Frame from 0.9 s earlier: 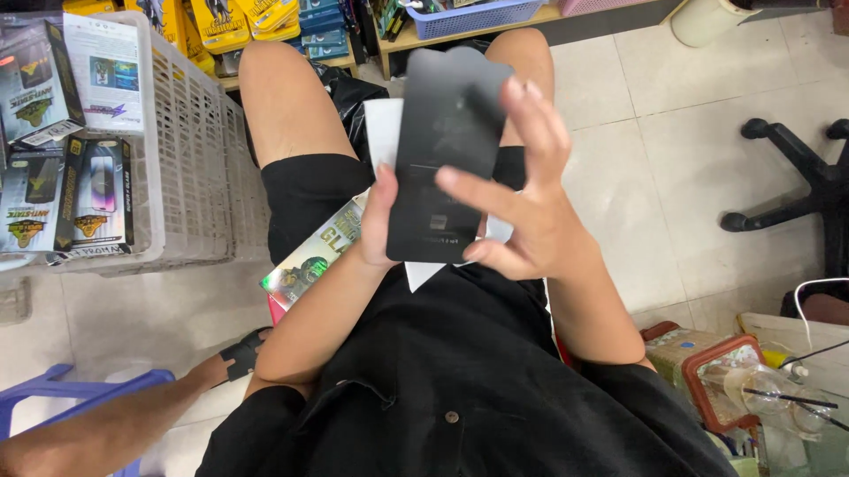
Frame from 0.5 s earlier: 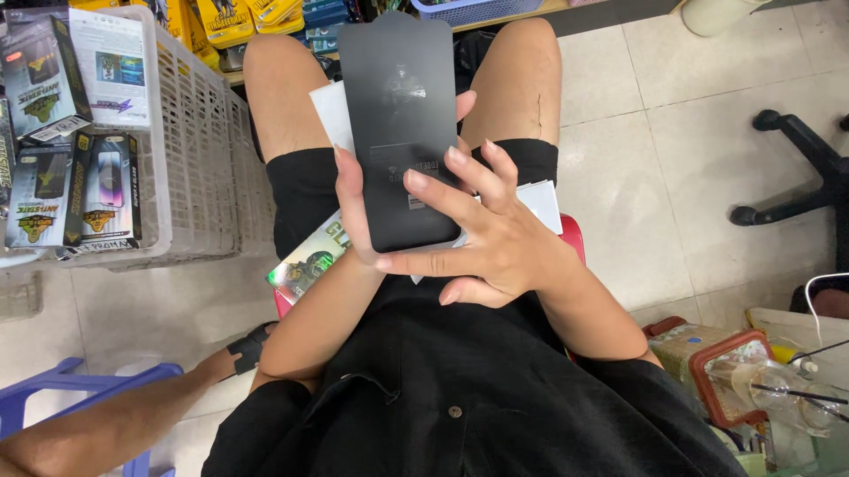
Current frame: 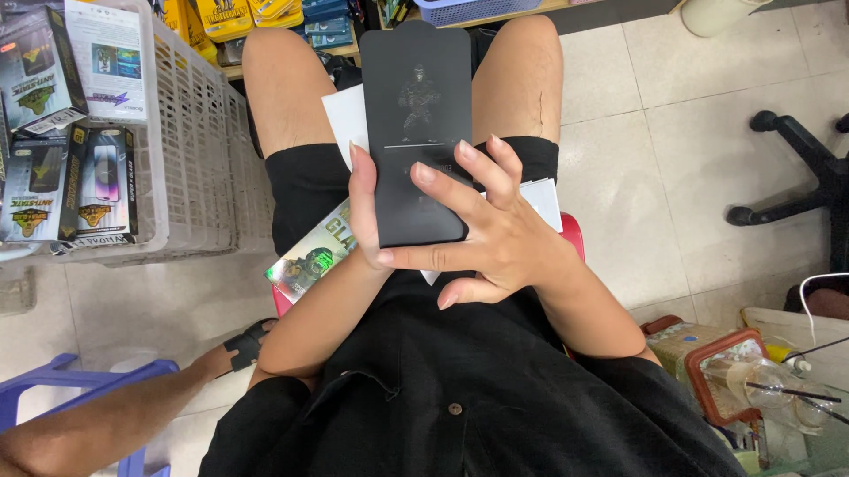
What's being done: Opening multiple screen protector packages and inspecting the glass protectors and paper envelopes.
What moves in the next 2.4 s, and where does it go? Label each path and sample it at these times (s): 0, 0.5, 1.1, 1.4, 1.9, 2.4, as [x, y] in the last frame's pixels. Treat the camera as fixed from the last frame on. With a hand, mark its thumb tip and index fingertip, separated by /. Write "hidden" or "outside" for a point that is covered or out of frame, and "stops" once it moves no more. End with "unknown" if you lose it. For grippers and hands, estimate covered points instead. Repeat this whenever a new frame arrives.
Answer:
black glass screen protector: [418, 135] [418, 129] [419, 129] [427, 144] [451, 157] [494, 200]
white paper envelope: [358, 135] [361, 136] [361, 135] [369, 143] [394, 156] [452, 184]
left hand: [347, 146]/[436, 140] [357, 140]/[442, 136] [361, 139]/[437, 141] [368, 146]/[440, 138] [392, 153]/[473, 149] [447, 185]/[518, 233]
right hand: [441, 310]/[389, 254] [440, 300]/[395, 239] [442, 318]/[393, 236] [458, 301]/[400, 217] [505, 262]/[426, 175] [570, 209]/[489, 115]

